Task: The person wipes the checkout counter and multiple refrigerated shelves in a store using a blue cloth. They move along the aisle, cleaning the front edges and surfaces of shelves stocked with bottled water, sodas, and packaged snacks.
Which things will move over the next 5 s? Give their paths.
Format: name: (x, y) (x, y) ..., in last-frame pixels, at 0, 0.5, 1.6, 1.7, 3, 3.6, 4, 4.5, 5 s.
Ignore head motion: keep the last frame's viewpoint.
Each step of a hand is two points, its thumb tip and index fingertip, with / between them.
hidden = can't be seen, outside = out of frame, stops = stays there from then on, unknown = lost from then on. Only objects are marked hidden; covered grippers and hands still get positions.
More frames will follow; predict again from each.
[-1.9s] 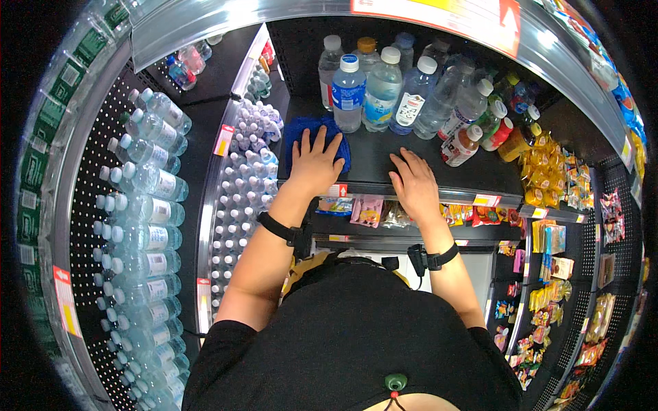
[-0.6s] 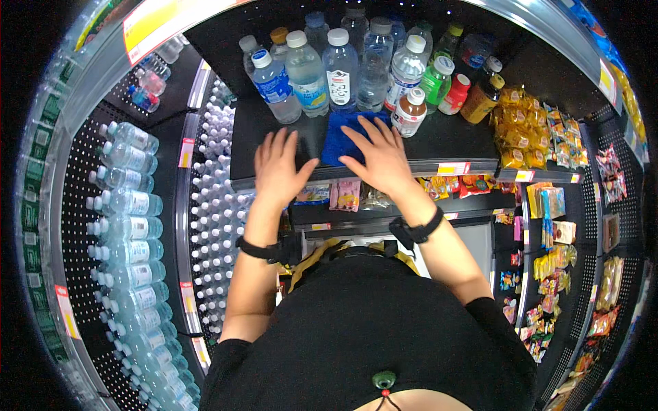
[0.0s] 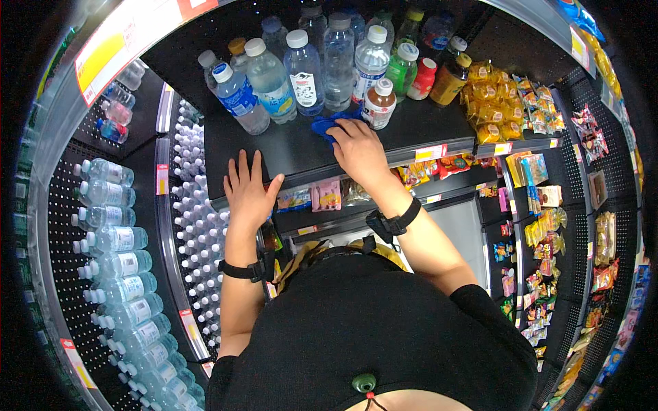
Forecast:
blue cloth: (335, 126) (422, 109) (377, 121) (370, 120) (450, 113) (404, 119) (346, 144) (452, 126) (409, 148)
small brown drink bottle with white cap and label: (378, 104) (378, 104) (329, 124) (309, 128) (253, 144) (254, 140) (255, 139) (255, 138) (275, 136)
left hand: (279, 178)/(256, 154) (278, 174)/(259, 152) (335, 137)/(311, 110) (316, 141)/(290, 116) (259, 152)/(229, 134) (260, 149)/(232, 132) (261, 148)/(231, 129) (262, 148)/(233, 129) (278, 147)/(252, 125)
right hand: (335, 146)/(329, 132) (419, 121)/(420, 106) (366, 141)/(365, 120) (361, 140)/(360, 119) (446, 122)/(447, 113) (399, 134)/(396, 124) (348, 165)/(340, 155) (451, 138)/(449, 126) (411, 174)/(404, 159)

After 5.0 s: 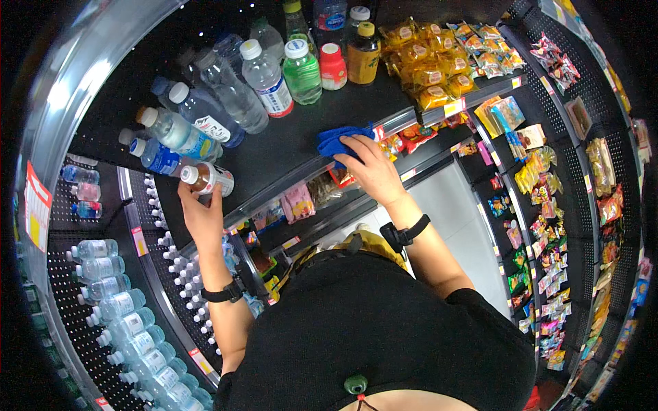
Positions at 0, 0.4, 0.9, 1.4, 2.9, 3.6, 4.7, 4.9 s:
blue cloth: (343, 143) (388, 117) (389, 131) (398, 125) (197, 246) (333, 159) (393, 138) (400, 134)
small brown drink bottle with white cap and label: (208, 179) (269, 143) (338, 96) (345, 89) stops
left hand: (218, 185)/(189, 174) (276, 156)/(247, 135) (343, 113)/(316, 81) (294, 190)/(287, 169) (239, 324)/(224, 312) (263, 272)/(251, 252) (302, 248)/(291, 227) (315, 249)/(304, 227)
right hand: (354, 168)/(341, 156) (392, 135)/(386, 120) (394, 152)/(387, 139) (401, 144)/(395, 126) (214, 260)/(207, 257) (343, 179)/(334, 176) (396, 154)/(397, 122) (403, 153)/(402, 121)

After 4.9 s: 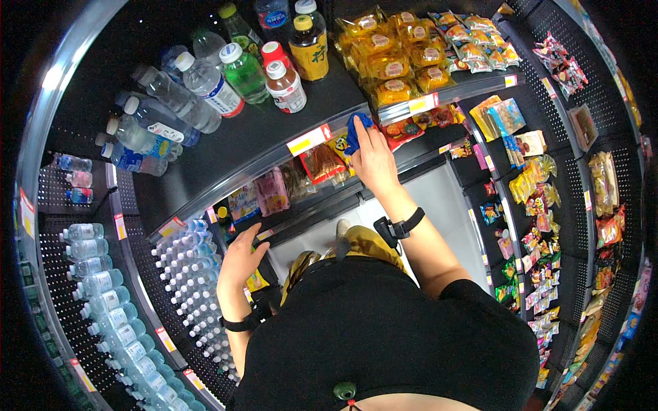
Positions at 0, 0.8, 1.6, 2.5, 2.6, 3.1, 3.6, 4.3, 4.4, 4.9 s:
blue cloth: (357, 132) (351, 214) (419, 189) (390, 122) (395, 121) (415, 118) (451, 106) (506, 86) (510, 86) (493, 95)
left hand: (265, 245)/(257, 224) (331, 204)/(337, 192) (412, 168)/(407, 162) (410, 133)/(399, 126) (415, 134)/(405, 126) (421, 141)/(421, 132) (456, 126)/(455, 120) (507, 102)/(508, 96) (511, 102)/(511, 95) (496, 105)/(493, 101)
right hand: (361, 152)/(358, 118) (383, 193)/(336, 186) (433, 180)/(424, 179) (494, 160)/(488, 160) (495, 155)/(489, 155) (475, 134)/(469, 133) (502, 115)/(496, 114) (536, 126)/(531, 125) (538, 128)/(533, 127) (528, 118)/(523, 117)

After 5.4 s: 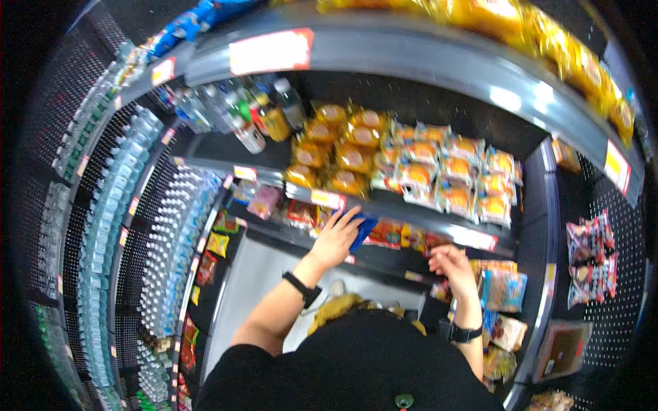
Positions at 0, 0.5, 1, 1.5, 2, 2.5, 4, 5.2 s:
blue cloth: (359, 230) (287, 235) (334, 210) (335, 85) (376, 66) (554, 119) (538, 113) (210, 114)
left hand: (349, 241)/(353, 231) (278, 219)/(288, 210) (315, 202)/(312, 191) (283, 75)/(264, 56) (352, 82)/(350, 32) (528, 129)/(548, 87) (512, 119)/(525, 88) (196, 123)/(185, 102)
right hand: (438, 255)/(433, 252) (385, 235)/(379, 219) (349, 217)/(359, 181) (387, 104)/(360, 69) (413, 99)/(407, 64) (557, 156)/(573, 125) (531, 166)/(550, 126) (331, 134)/(303, 104)

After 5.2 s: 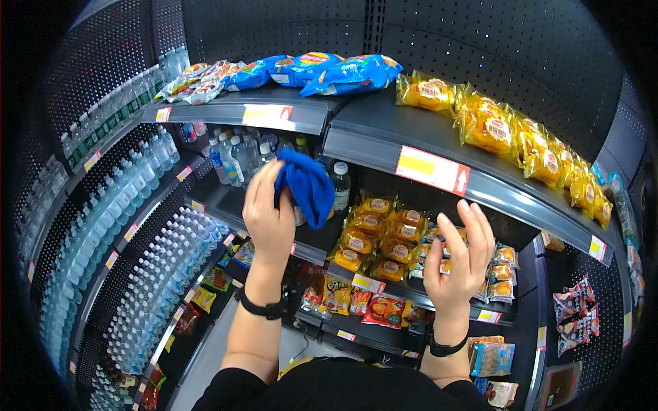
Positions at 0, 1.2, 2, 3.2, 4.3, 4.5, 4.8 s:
blue cloth: (306, 186) (321, 272) (311, 133) (176, 116) (77, 190) (69, 193) (72, 254)
left hand: (284, 189)/(282, 163) (275, 333)/(271, 323) (186, 302)/(187, 294) (135, 264)/(135, 257) (108, 282)/(107, 278) (105, 290)/(103, 286) (105, 298)/(100, 298)
right hand: (440, 240)/(439, 218) (338, 280)/(321, 257) (297, 151)/(288, 118) (175, 128)/(167, 115) (80, 200)/(72, 194) (73, 206)/(63, 199) (74, 255)/(65, 250)

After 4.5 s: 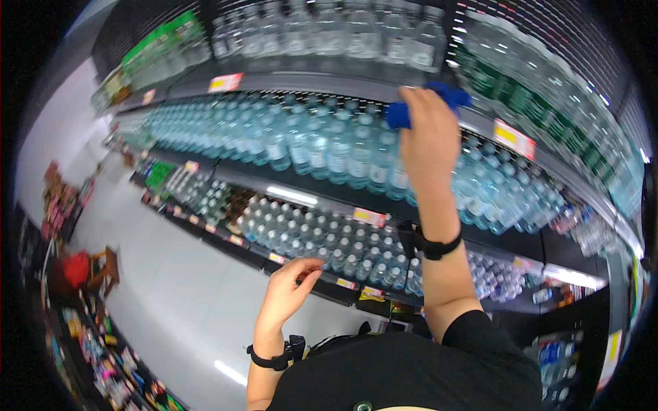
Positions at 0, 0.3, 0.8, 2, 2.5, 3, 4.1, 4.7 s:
blue cloth: (427, 104) (327, 203) (263, 243) (253, 230) (294, 185) (293, 186) (303, 195) (245, 178)
left hand: (317, 273)/(320, 262) (305, 272)/(300, 253) (246, 225)/(253, 224) (240, 241)/(245, 223) (272, 204)/(273, 188) (269, 205)/(271, 182) (241, 224)/(242, 211) (180, 248)/(178, 241)
right hand: (410, 126)/(405, 93) (328, 206)/(319, 178) (290, 217)/(286, 209) (265, 236)/(265, 222) (296, 207)/(289, 185) (288, 201)/(288, 185) (305, 208)/(300, 203) (246, 190)/(240, 183)

